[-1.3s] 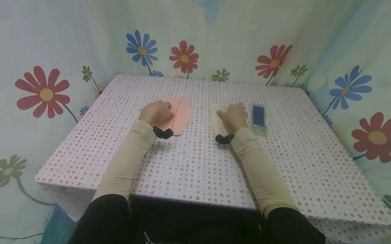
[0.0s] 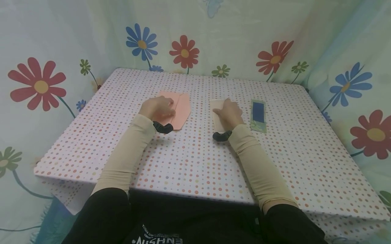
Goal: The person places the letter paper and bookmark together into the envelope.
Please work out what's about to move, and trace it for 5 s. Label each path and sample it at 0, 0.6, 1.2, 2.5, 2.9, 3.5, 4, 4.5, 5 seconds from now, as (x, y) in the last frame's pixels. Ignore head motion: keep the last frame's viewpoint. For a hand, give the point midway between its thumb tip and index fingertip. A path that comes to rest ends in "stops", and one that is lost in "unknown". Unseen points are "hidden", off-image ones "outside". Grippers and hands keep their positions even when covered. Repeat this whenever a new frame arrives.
folded cream letter paper: (218, 117) (220, 115) (220, 115) (218, 109) (216, 105) (211, 102) (205, 102) (201, 105) (197, 107)
right hand: (229, 107) (234, 105) (235, 105) (236, 98) (236, 97) (231, 96) (225, 96) (222, 98) (222, 97)

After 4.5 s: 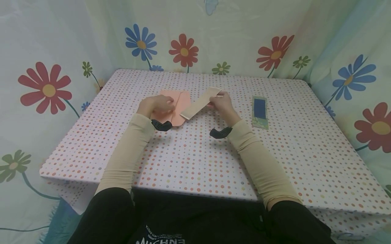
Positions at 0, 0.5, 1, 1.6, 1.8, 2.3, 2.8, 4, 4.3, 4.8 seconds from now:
folded cream letter paper: (200, 104) (197, 106) (194, 107) (192, 109) (191, 109) (190, 110) (189, 110) (183, 109) stops
right hand: (222, 96) (222, 95) (220, 96) (217, 96) (216, 97) (215, 98) (213, 99) (205, 100) (201, 102) (191, 113)

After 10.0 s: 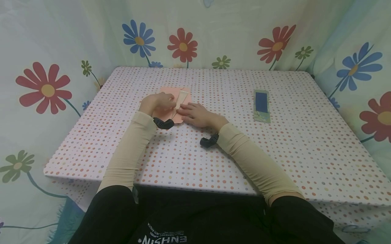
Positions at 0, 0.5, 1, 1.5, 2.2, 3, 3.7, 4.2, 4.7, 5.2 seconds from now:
right hand: (188, 114) (191, 111) (201, 101) (218, 92) (239, 87) (267, 84) (283, 95) (282, 100) (279, 100) (272, 98)

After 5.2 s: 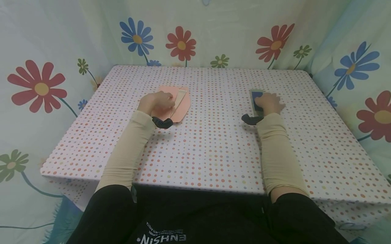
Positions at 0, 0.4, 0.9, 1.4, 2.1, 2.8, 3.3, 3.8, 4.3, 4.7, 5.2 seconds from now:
blue and green bookmark: (258, 105) (257, 105) (257, 105) (257, 105) (257, 105) (257, 105) (254, 104) (250, 104) (246, 104) (245, 104) (243, 103)
right hand: (271, 97) (270, 96) (271, 96) (268, 96) (269, 96) (271, 94) (270, 94) (267, 95) (264, 94) stops

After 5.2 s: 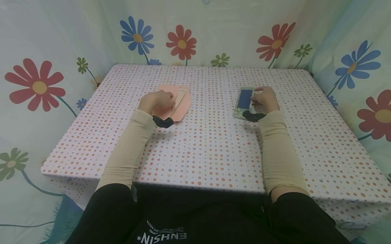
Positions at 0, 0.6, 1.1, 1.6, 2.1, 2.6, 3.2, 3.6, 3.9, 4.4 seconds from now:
blue and green bookmark: (244, 102) (242, 103) (240, 102) (238, 102) (236, 102) (234, 101) (233, 101) (232, 101) stops
right hand: (262, 93) (261, 93) (259, 93) (257, 91) (255, 91) (254, 91) (252, 90) (251, 90) stops

